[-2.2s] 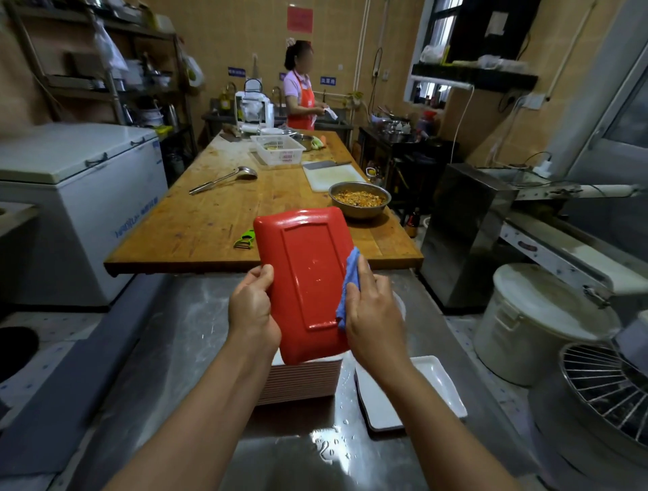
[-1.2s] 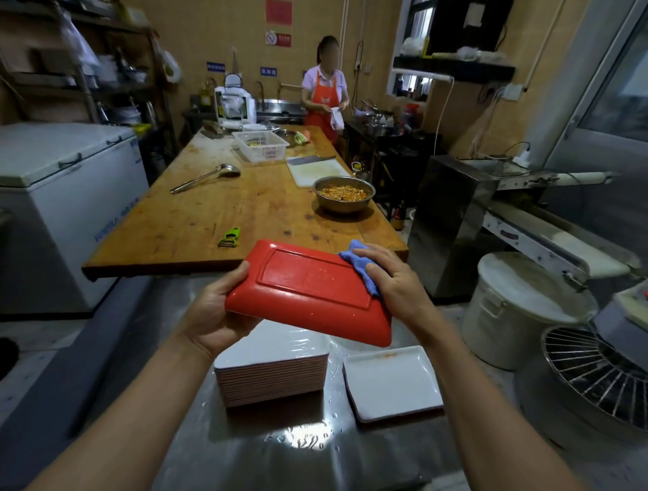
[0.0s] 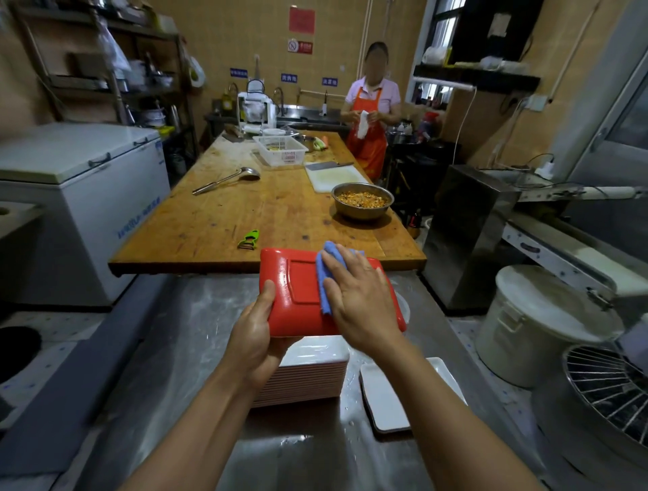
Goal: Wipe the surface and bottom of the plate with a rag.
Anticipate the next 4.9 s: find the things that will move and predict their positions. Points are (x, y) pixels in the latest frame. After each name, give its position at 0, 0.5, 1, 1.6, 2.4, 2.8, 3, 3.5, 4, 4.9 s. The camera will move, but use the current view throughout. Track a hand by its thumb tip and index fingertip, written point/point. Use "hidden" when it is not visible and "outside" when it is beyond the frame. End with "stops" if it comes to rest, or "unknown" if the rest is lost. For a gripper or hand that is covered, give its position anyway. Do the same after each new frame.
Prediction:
blue rag: (328, 271) (415, 295) (467, 337) (498, 406) (438, 440) (441, 434) (414, 403) (329, 338) (315, 326) (249, 351)
red and white rectangular plate: (326, 293) (341, 302) (371, 307) (433, 367) (414, 393) (413, 391) (419, 390) stops
left hand: (275, 281)/(301, 279) (296, 296)/(315, 291) (335, 302)/(346, 297) (444, 385)/(442, 391) (315, 366)/(316, 338) (290, 370)/(292, 345) (283, 366)/(281, 343) (236, 352)/(236, 345) (238, 351)/(237, 338) (230, 358)/(239, 352)
right hand: (326, 275)/(323, 246) (419, 289)/(407, 289) (476, 327)/(468, 333) (473, 362)/(459, 373) (436, 411)/(438, 428) (434, 402)/(442, 424) (408, 374)/(408, 391) (333, 341)/(330, 329) (321, 319)/(322, 321) (251, 359)/(247, 358)

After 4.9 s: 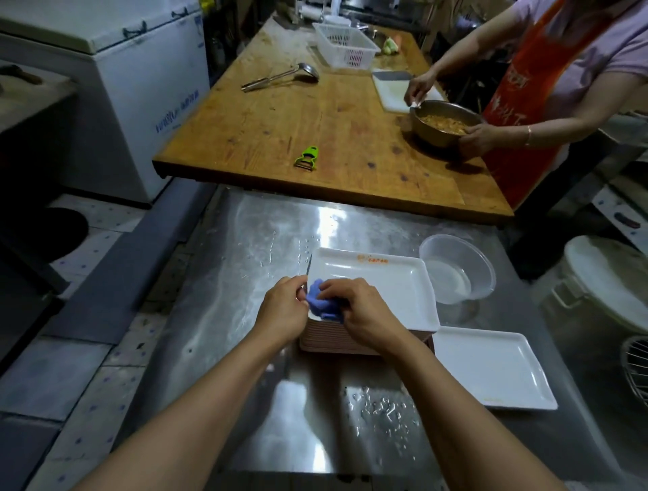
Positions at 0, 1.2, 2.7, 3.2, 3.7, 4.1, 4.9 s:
blue rag: (323, 300) (340, 274) (473, 314) (486, 307) (502, 196) (427, 165) (471, 224)
red and white rectangular plate: (371, 290) (371, 290) (376, 293) (386, 278) (423, 265) (423, 304) (402, 225)
left hand: (298, 301)/(308, 296) (310, 298)/(305, 280) (351, 342)/(363, 336) (388, 281)/(379, 274) (391, 241)/(404, 246) (389, 250)/(409, 254) (356, 199)/(365, 200)
right hand: (326, 309)/(320, 306) (338, 281)/(329, 261) (495, 331)/(477, 297) (507, 322)/(492, 283) (515, 227)/(533, 156) (420, 190)/(408, 144) unknown

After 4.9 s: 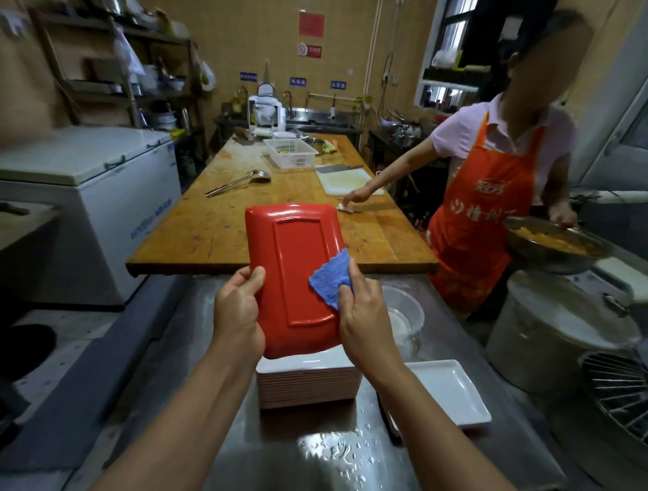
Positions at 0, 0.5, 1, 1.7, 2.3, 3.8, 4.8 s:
blue rag: (342, 271) (366, 289) (370, 276) (346, 297) (300, 264) (444, 327) (476, 433)
red and white rectangular plate: (298, 278) (306, 288) (319, 305) (318, 290) (334, 299) (365, 306) (438, 387)
left hand: (264, 266)/(265, 266) (280, 274)/(285, 269) (265, 278)/(286, 282) (267, 275)/(286, 280) (276, 284)/(300, 283) (329, 300)/(341, 298) (385, 394)/(400, 356)

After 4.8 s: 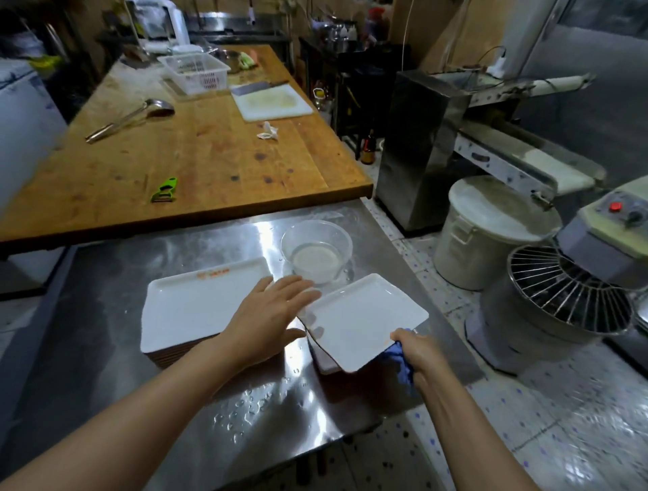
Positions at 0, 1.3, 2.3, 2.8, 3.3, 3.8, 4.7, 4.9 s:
blue rag: (399, 359) (285, 299) (197, 281) (164, 317) (190, 332) (239, 283) (231, 321) (249, 315)
left hand: (298, 344)/(311, 301) (152, 323)/(144, 302) (147, 335)/(149, 311) (148, 337)/(153, 318) (141, 339)/(156, 314) (139, 337)/(155, 318) (139, 338)/(152, 309) (139, 336)/(149, 307)
right hand: (393, 342)/(391, 343) (291, 275)/(278, 283) (202, 277)/(198, 267) (169, 310)/(156, 306) (198, 342)/(189, 335) (241, 296)/(242, 261) (248, 328)/(232, 318) (266, 316)/(253, 304)

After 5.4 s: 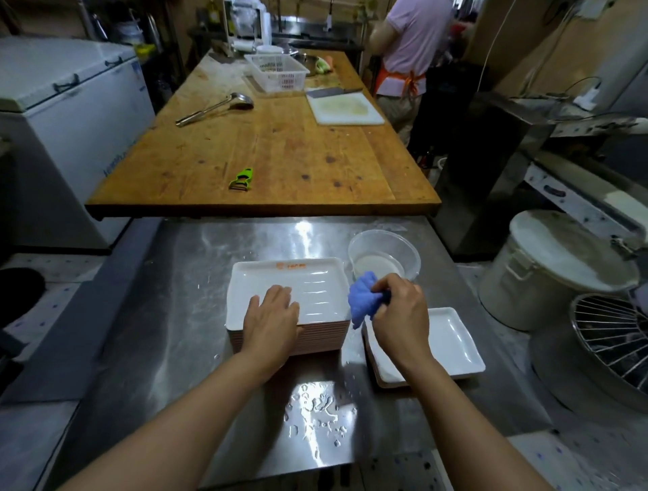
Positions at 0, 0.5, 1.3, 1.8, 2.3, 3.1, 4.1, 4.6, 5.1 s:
blue rag: (364, 297) (369, 298) (333, 220) (241, 199) (335, 194) (369, 240) (356, 269) (261, 256) (329, 232)
red and white rectangular plate: (290, 293) (291, 288) (282, 283) (270, 308) (295, 281) (306, 236) (304, 248) (324, 258) (284, 252)
left hand: (303, 322)/(296, 303) (293, 320)/(292, 317) (244, 253)/(261, 261) (242, 246)/(257, 252) (250, 247)/(259, 260) (231, 185)/(268, 198) (227, 217)/(246, 225) (232, 230)/(287, 232) (229, 243)/(249, 245)
right hand: (387, 307)/(376, 294) (390, 307)/(379, 293) (347, 230)/(341, 190) (250, 195)/(241, 161) (348, 194)/(351, 166) (368, 244)/(374, 209) (366, 281)/(357, 243) (261, 274)/(256, 236) (336, 240)/(339, 202)

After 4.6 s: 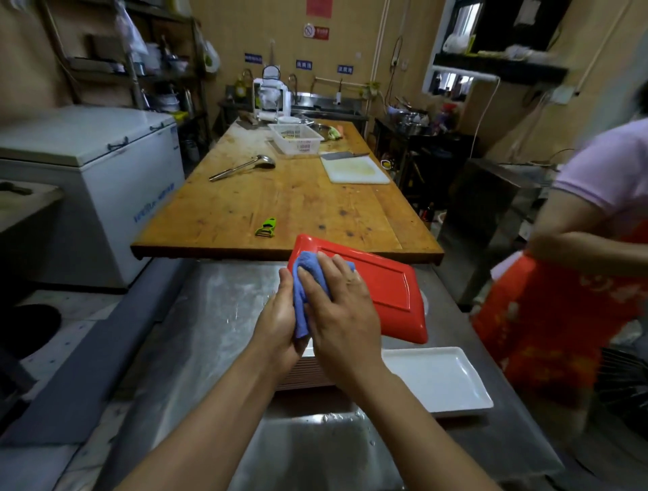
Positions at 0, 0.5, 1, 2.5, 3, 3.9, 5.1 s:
blue rag: (309, 286) (357, 271) (413, 279) (453, 433) (441, 432) (340, 327) (277, 339)
red and white rectangular plate: (356, 290) (326, 285) (346, 298) (442, 383) (433, 380) stops
left hand: (286, 266)/(326, 269) (282, 276)/(298, 279) (287, 289)/(300, 286) (341, 369)/(361, 340) (328, 368)/(343, 341) (266, 342)/(261, 325) (258, 346)/(268, 332)
right hand: (309, 300)/(305, 271) (363, 277)/(364, 248) (421, 281)/(414, 291) (455, 411)/(455, 416) (444, 395)/(446, 414) (347, 332)/(349, 318) (287, 346)/(272, 337)

